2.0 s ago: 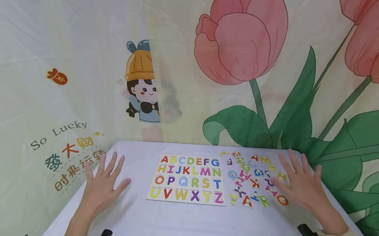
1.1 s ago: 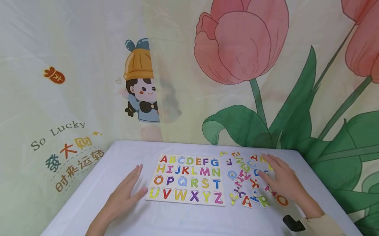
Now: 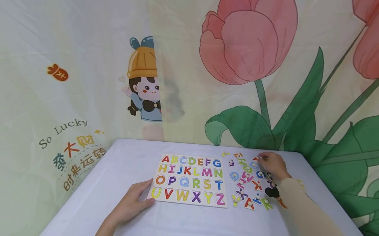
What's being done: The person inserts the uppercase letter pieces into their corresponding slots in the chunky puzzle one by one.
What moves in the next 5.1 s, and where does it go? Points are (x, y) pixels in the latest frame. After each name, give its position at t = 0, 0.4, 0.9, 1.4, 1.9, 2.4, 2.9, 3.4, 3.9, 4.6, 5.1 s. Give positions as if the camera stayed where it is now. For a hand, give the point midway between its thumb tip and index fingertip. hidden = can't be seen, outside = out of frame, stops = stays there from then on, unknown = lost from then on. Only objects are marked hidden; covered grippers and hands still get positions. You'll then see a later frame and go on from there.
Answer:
red letter A piece: (257, 159) (257, 158) (257, 159) (243, 155) (216, 156) (185, 159) (171, 161) (166, 159) stops
right hand: (259, 158) (257, 159) (258, 159) (245, 154) (215, 156) (183, 159) (169, 161) (165, 159) (163, 157) (163, 157) (173, 154)

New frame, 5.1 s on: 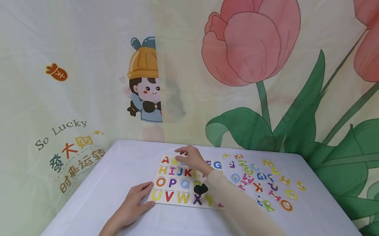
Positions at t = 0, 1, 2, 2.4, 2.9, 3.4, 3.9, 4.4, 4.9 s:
light blue letter Q piece: (235, 178) (235, 178) (235, 177) (234, 177) (225, 177) (202, 181) (187, 184) stops
right hand: (174, 155) (231, 167) (234, 178) (233, 178) (225, 177) (200, 181) (186, 183) (182, 184) (181, 184)

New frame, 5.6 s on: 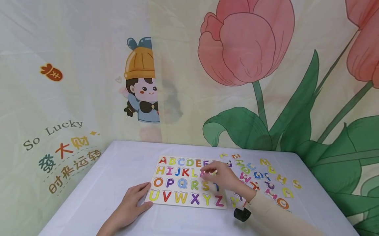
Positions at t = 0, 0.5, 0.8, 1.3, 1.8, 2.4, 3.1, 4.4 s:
pink letter Z piece: (238, 187) (238, 187) (238, 187) (239, 186) (234, 186) (222, 196) (219, 200) (218, 200)
right hand: (200, 175) (235, 176) (240, 184) (238, 186) (233, 186) (221, 197) (217, 201) (235, 181)

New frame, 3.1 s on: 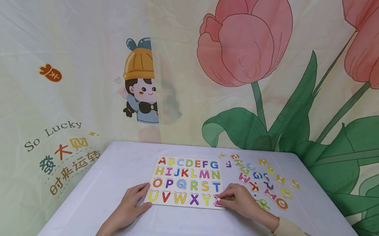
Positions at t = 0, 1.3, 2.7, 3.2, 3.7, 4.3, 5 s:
pink letter M piece: (245, 178) (245, 178) (244, 178) (239, 181) (239, 180) (239, 180) (234, 178)
right hand: (216, 202) (234, 182) (241, 177) (237, 180) (237, 179) (237, 179) (233, 177)

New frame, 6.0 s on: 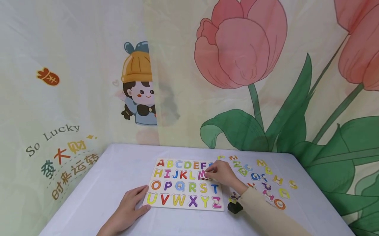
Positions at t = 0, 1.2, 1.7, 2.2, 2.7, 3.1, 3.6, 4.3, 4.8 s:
green letter D piece: (242, 172) (242, 172) (242, 172) (242, 172) (243, 171) (243, 171) (231, 170) (190, 164) (187, 164)
right hand: (204, 174) (200, 176) (219, 169) (243, 167) (242, 171) (242, 171) (231, 170) (191, 164) (185, 164)

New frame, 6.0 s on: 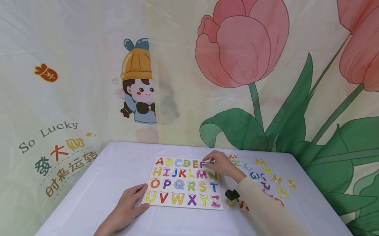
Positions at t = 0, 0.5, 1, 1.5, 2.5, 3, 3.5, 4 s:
green letter N piece: (236, 163) (236, 163) (236, 164) (234, 169) (234, 171) (226, 172) (213, 176) (212, 175)
right hand: (203, 164) (233, 161) (236, 163) (235, 168) (234, 172) (226, 172) (213, 176) (212, 176)

